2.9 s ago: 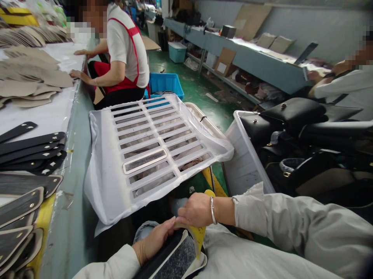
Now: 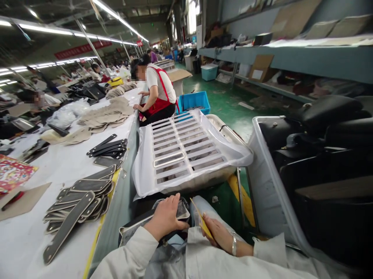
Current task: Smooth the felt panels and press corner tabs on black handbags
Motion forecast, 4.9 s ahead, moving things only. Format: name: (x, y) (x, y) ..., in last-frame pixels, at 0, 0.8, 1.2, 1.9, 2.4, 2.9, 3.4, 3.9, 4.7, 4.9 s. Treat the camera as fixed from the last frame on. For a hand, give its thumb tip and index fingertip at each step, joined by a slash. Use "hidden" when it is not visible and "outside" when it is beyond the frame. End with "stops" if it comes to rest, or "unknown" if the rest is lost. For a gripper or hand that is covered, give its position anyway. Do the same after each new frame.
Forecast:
black handbag with gray felt panel: (153, 225) (151, 227) (150, 226) (147, 225) (145, 223) (146, 222) (144, 225) (152, 225) (146, 228) (144, 229)
yellow forked scraper: (203, 224) (196, 212) (196, 212) (194, 215) (194, 214) (192, 211) (184, 206) (195, 186) (184, 182) (193, 182)
left hand: (185, 225)/(180, 195) (180, 217)/(182, 192) (177, 216)/(181, 191) (185, 229)/(183, 196) (188, 229)/(178, 193) (187, 225)/(178, 192) (186, 218)/(172, 188) (173, 219)/(169, 200) (179, 216)/(176, 197) (179, 215)/(175, 197)
right hand: (204, 218)/(200, 238) (200, 218)/(203, 215) (197, 216)/(202, 213) (193, 216)/(199, 217) (192, 215)/(197, 218) (191, 212)/(197, 215) (182, 209)/(190, 211) (184, 189)/(187, 188) (176, 180)/(179, 185) (184, 180)/(186, 184)

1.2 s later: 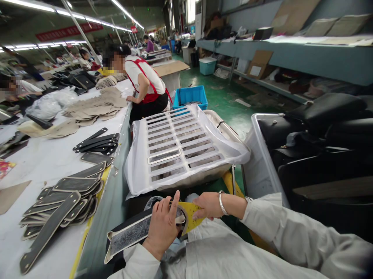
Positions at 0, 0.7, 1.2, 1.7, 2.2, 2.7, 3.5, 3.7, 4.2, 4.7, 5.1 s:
yellow forked scraper: (192, 215) (190, 217) (190, 216) (189, 212) (179, 208) (193, 189) (181, 183) (190, 182) (183, 180) (163, 201) (145, 220)
left hand: (172, 218)/(177, 192) (181, 231)/(179, 197) (183, 232)/(173, 194) (183, 227)/(173, 193) (181, 221)/(167, 189) (168, 221)/(164, 201) (175, 219)/(171, 198) (175, 218)/(170, 197) (179, 219)/(172, 197) (175, 223)/(170, 203) (76, 252)/(99, 230)
right hand: (194, 219)/(199, 215) (189, 219)/(195, 219) (189, 217)/(194, 220) (187, 214)/(194, 217) (178, 210)/(186, 212) (181, 192)/(184, 190) (171, 180)/(174, 186) (181, 180)/(182, 184) (173, 177)/(175, 181) unknown

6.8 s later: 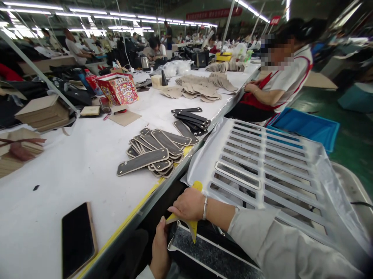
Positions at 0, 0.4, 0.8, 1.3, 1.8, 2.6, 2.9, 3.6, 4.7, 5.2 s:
black handbag with gray felt panel: (213, 256) (211, 254) (213, 258) (214, 256) (215, 256) (217, 257) (217, 260) (218, 265) (209, 266) (212, 267)
yellow forked scraper: (191, 219) (191, 222) (193, 226) (195, 222) (193, 220) (203, 235) (206, 238) (206, 239) (221, 256) outside
left hand: (169, 225)/(168, 218) (166, 217)/(173, 218) (170, 225)/(168, 219) (172, 232)/(171, 222) (169, 235)/(170, 223) (174, 217)/(181, 213) (174, 217)/(183, 211) (175, 223)/(187, 214) (174, 222)/(184, 215) (169, 231)/(181, 217)
right hand: (169, 210)/(179, 211) (170, 208)/(181, 211) (173, 209)/(183, 212) (174, 210)/(184, 212) (170, 211)/(180, 209) (184, 216)/(191, 218) (188, 216)/(197, 220) (189, 214)/(197, 219) (213, 229)/(213, 234) outside

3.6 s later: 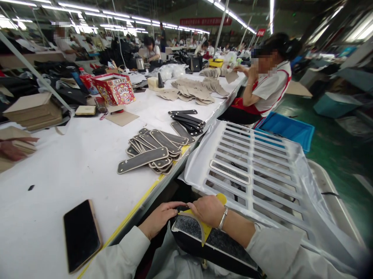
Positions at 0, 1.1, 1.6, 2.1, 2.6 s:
black handbag with gray felt panel: (216, 244) (208, 246) (211, 247) (214, 239) (212, 243)
yellow forked scraper: (205, 226) (219, 237) outside outside (189, 273)
left hand: (178, 213)/(188, 205) (176, 212)/(185, 206) (173, 219)/(182, 208) (178, 227)/(183, 218) (175, 238)/(180, 205)
right hand: (189, 205)/(196, 210) (211, 215)/(210, 220) outside outside (183, 259)/(183, 263)

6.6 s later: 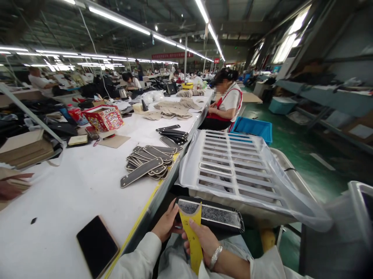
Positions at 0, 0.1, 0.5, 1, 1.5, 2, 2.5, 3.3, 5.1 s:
black handbag with gray felt panel: (210, 215) (210, 217) (208, 217) (198, 208) (201, 211) (204, 215) (212, 218) (221, 223) hidden
yellow forked scraper: hidden (198, 230) (181, 187) (175, 185) (170, 182) (179, 177) (269, 213) (265, 207) (125, 201)
left hand: (177, 204)/(179, 200) (170, 206)/(176, 203) (173, 212)/(171, 204) (173, 204)/(173, 199) (175, 213)/(173, 203) (170, 206)/(172, 201) (181, 208)/(180, 203) (183, 201)/(181, 200) unknown

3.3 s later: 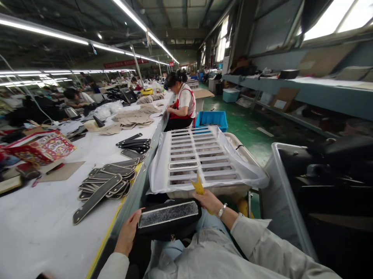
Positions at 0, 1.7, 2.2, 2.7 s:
black handbag with gray felt panel: (169, 217) hidden hidden (126, 216)
yellow forked scraper: (199, 188) (65, 240) (38, 250) (38, 250)
black studded leather panel: (98, 198) (98, 198) (97, 197) (83, 206)
right hand: (192, 195)/(196, 197) (88, 237)/(90, 225) (96, 196)/(99, 196) (85, 199)/(87, 198)

